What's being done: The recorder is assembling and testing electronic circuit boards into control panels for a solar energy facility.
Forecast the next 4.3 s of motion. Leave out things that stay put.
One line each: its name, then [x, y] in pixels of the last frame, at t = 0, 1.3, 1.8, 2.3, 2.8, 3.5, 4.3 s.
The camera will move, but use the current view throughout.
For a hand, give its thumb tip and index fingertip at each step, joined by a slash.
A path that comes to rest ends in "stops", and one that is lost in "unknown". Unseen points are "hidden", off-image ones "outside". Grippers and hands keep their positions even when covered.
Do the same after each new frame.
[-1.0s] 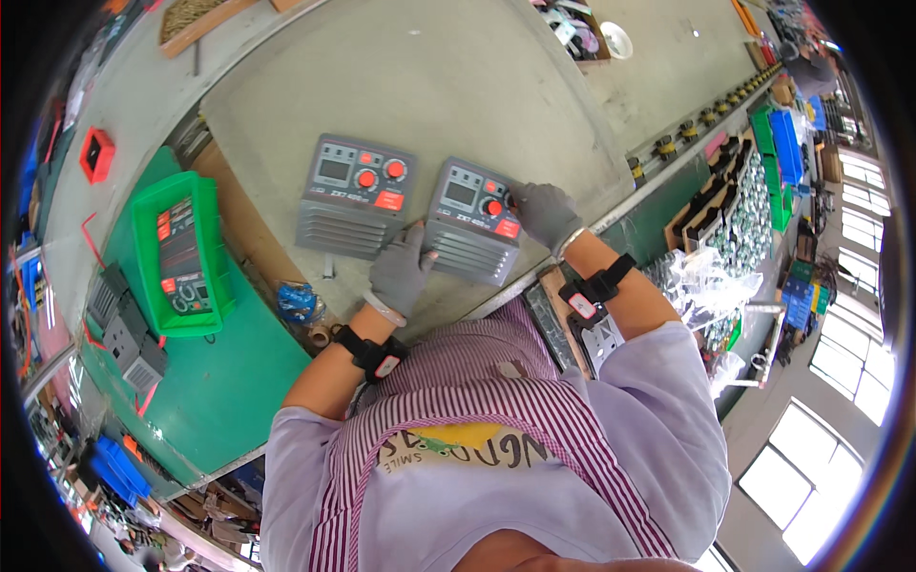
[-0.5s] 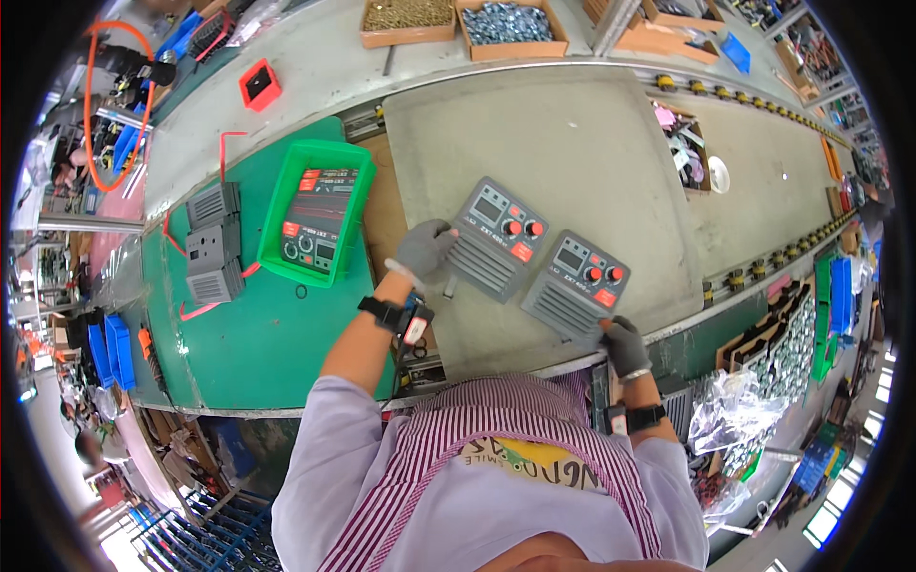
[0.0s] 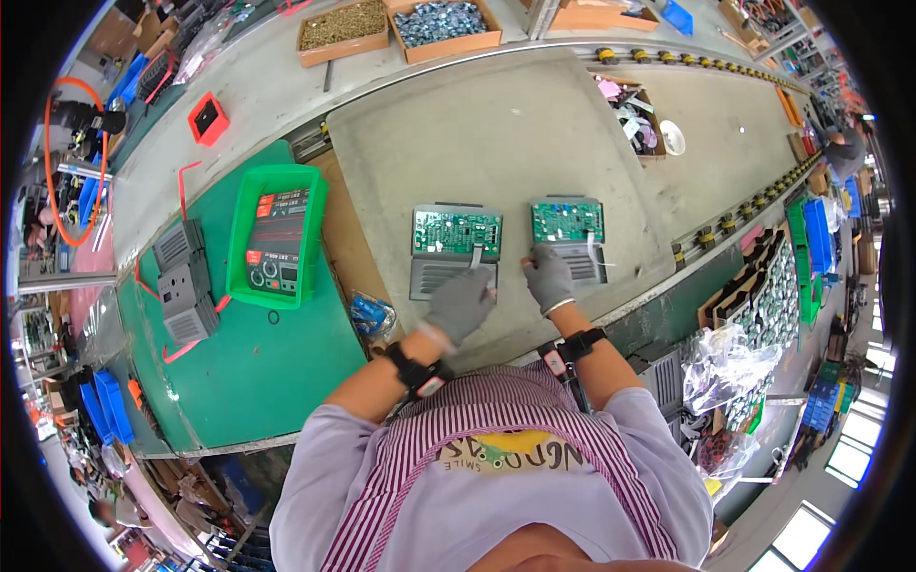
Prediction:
gray control panel with red knobs and circuit board: [455, 252] [492, 96] [508, 94] [508, 94] [508, 94] hidden hidden
gray control panel with red knobs and circuit board: [568, 240] [561, 78] [561, 78] [561, 78] [561, 78] hidden hidden
left hand: [485, 287]/[475, 275] [426, 304]/[413, 279] [484, 328]/[496, 294] [592, 510]/[602, 505] outside outside outside
right hand: [524, 262]/[534, 257] [534, 96]/[536, 95] [527, 362]/[515, 328] [585, 529]/[593, 518] outside outside outside

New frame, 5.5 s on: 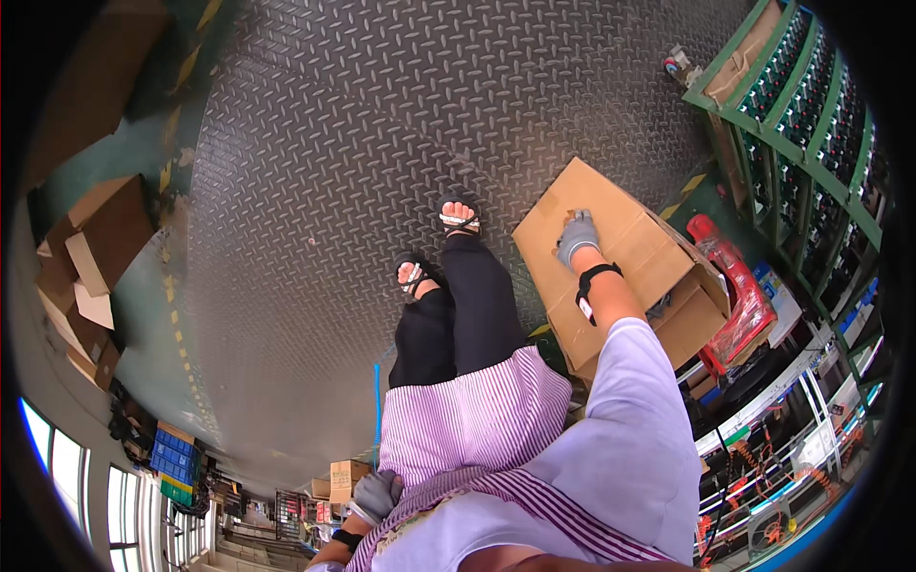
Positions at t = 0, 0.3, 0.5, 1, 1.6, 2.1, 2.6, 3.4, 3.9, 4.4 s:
cardboard box of gray plastic strips: [623, 272] [619, 265] [621, 264] [618, 266] [619, 263] [525, 98] outside outside outside hidden
left hand: [401, 478]/[390, 482] [408, 476]/[399, 480] [410, 470]/[401, 472] [360, 438]/[339, 413] [257, 322]/[255, 297] [232, 301]/[233, 286] [230, 280]/[235, 270] [195, 203]/[178, 178] outside/[147, 7] [108, 77]/[114, 96]
right hand: [558, 245]/[568, 223] [561, 246]/[566, 235] [559, 241]/[563, 231] [550, 243]/[553, 237] [567, 232]/[574, 230] [415, 43]/[441, 43] outside outside outside unknown

